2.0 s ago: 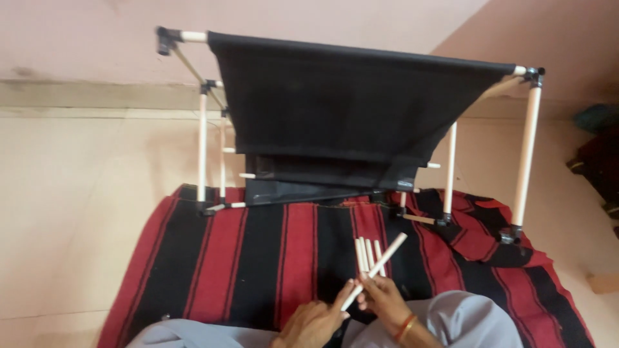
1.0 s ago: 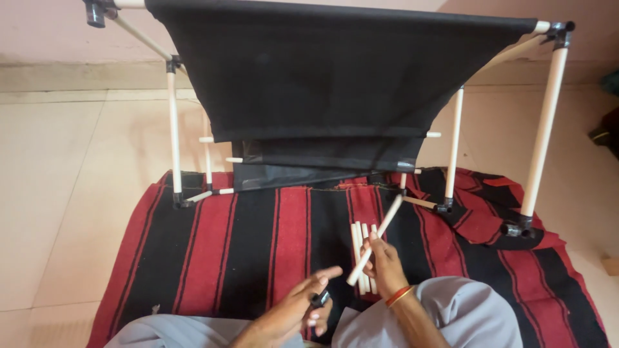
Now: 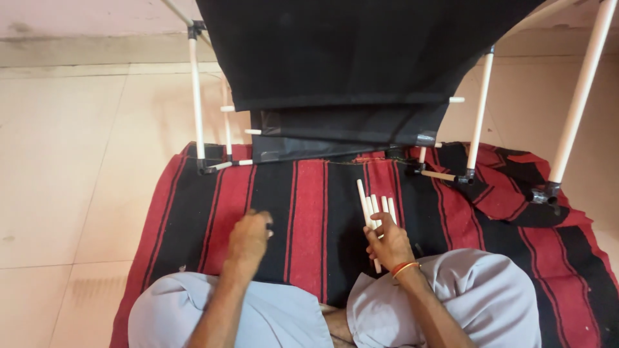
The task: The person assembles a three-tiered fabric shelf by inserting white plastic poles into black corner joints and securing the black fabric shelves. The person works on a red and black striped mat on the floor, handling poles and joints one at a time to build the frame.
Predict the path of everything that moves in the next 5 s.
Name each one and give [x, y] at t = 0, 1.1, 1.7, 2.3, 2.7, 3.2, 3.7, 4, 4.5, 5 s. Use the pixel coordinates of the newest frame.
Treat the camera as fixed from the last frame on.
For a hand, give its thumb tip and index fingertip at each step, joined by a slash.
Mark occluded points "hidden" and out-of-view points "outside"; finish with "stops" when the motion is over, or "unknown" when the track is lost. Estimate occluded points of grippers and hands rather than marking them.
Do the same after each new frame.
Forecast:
black corner joint: [267, 227] hidden [247, 247] stops
black corner joint: outside outside outside outside outside outside outside outside [196, 83] hidden
black fabric shelf with rods: [348, 48] [348, 48] [348, 48] [343, 34] [359, 36] [353, 80] stops
pole and fabric rack frame: [339, 133] [339, 133] [326, 140] [314, 136] [317, 137] [317, 143] [321, 146] [325, 149] [329, 146] [334, 147]
left hand: [266, 229]/[270, 222] [260, 212]/[228, 202] [218, 172]/[187, 148] [220, 171]/[192, 154] [223, 171]/[191, 152] [218, 170]/[188, 150] [215, 172]/[187, 148] [217, 173]/[188, 150] [218, 167]/[188, 148] [220, 166]/[198, 148]
right hand: [367, 229]/[372, 219] [366, 233]/[366, 227] [320, 201]/[318, 195] outside outside outside outside outside [210, 111]/[213, 93] [256, 228]/[249, 222]

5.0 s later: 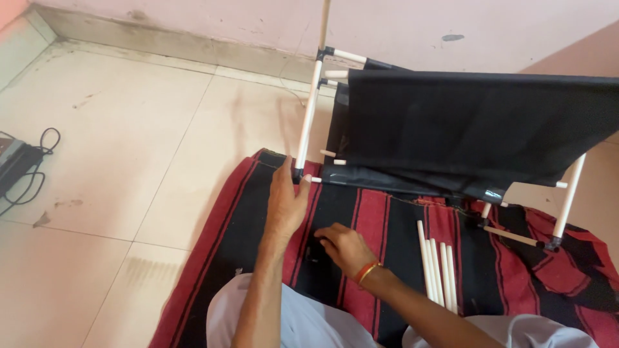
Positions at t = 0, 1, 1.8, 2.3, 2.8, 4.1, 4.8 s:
left hand: [307, 177]/[288, 157] [308, 177]/[296, 160] [297, 178]/[291, 160] [300, 183]/[283, 160] [294, 181]/[283, 161] [408, 230]/[405, 199] outside
right hand: [323, 242]/[317, 234] [307, 258]/[295, 255] [345, 262]/[340, 250] [565, 264]/[511, 252] [549, 243]/[527, 234] outside/[590, 261] outside/[617, 258]

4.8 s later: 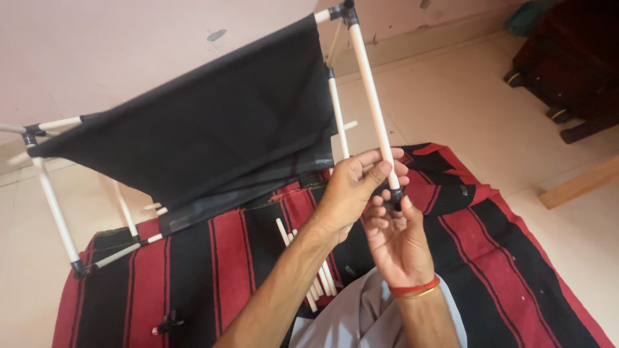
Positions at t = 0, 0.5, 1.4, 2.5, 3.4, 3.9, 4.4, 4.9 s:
black corner joint: [394, 200] [397, 203] [266, 311] hidden hidden hidden hidden hidden
left hand: [390, 162]/[401, 155] [393, 163]/[403, 155] [262, 314]/[262, 305] [152, 343]/outside outside/[150, 346] outside/[156, 341] [173, 344]/[157, 335] [250, 279]/[242, 282]
right hand: [406, 197]/[384, 195] [410, 197]/[390, 194] [270, 323]/[272, 300] [264, 327]/[263, 306] [263, 325]/[264, 306] [262, 325]/[262, 305] [274, 305]/[274, 289] [369, 198]/[345, 199]

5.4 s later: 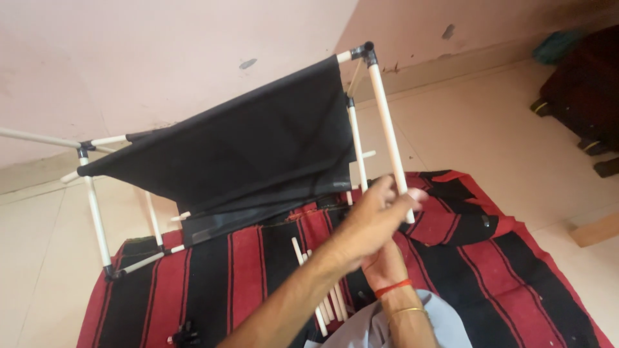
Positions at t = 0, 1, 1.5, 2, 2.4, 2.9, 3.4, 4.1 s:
white plastic pole: [391, 141] [359, 149] [307, 124] [302, 122] [369, 150] [382, 150] [374, 146] [365, 13]
black corner joint: [365, 52] [365, 52] [365, 52] [365, 52] [365, 52] [365, 52] [365, 52] [348, 53]
black fabric shelf with rods: [247, 143] [244, 135] [217, 93] [211, 94] [252, 140] [231, 166] [223, 154] [208, 136]
pole and fabric rack frame: [264, 215] [265, 215] [272, 208] [274, 200] [258, 216] [258, 211] stops
left hand: [413, 192]/[410, 180] [355, 197]/[368, 200] [274, 168]/[280, 175] [267, 174]/[275, 179] [367, 221]/[374, 218] [319, 87]/[312, 53] [304, 75]/[321, 62] [304, 73]/[320, 57]
right hand: [381, 224]/[368, 212] [378, 225]/[365, 222] [379, 226]/[368, 224] [379, 224]/[370, 220] [381, 226]/[367, 224] [421, 214]/[415, 200] [382, 153]/[360, 160] [349, 71]/[368, 54]

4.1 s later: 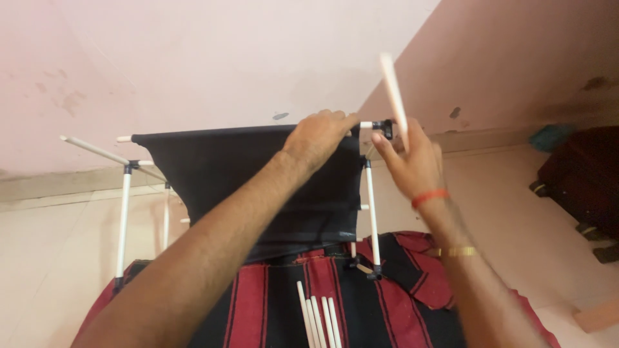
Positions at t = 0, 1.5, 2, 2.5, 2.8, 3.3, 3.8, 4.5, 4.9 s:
white plastic pole: [395, 97] [356, 105] [359, 124] [362, 116] [353, 121] [351, 125] [359, 112] [293, 298] [276, 329]
black corner joint: [385, 128] [379, 132] [391, 140] [393, 128] [381, 128] [381, 133] [386, 131] [289, 332] outside
black fabric shelf with rods: [251, 174] [231, 163] [204, 153] [241, 193] [245, 196] [253, 203] stops
left hand: [339, 133]/[354, 123] [374, 128]/[352, 128] [341, 156]/[321, 157] [335, 163]/[333, 150] [333, 155]/[337, 150] [393, 156]/[393, 142] [398, 146]/[399, 149] [275, 323]/[290, 313] outside
right hand: [378, 138]/[394, 126] [381, 132]/[388, 131] [401, 144]/[395, 135] [394, 134]/[409, 136] [385, 136]/[402, 139] [385, 140]/[400, 144] [386, 136]/[394, 142] [289, 341]/[286, 308] outside

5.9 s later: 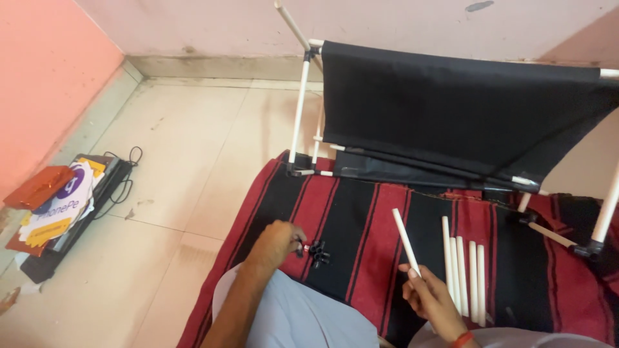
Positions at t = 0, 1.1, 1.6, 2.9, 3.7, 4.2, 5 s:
white plastic pole: [408, 249] [409, 251] [426, 253] [453, 269] stops
left hand: [299, 245]/[303, 238] [308, 263]/[312, 253] [315, 260]/[316, 250] [315, 267]/[313, 256] [317, 260]/[317, 256] [534, 164]/[547, 147] outside
right hand: [412, 271]/[399, 269] [414, 272]/[400, 271] [434, 276]/[423, 270] [447, 285]/[481, 255] outside [605, 216]/[589, 206] [600, 220]/[582, 210]

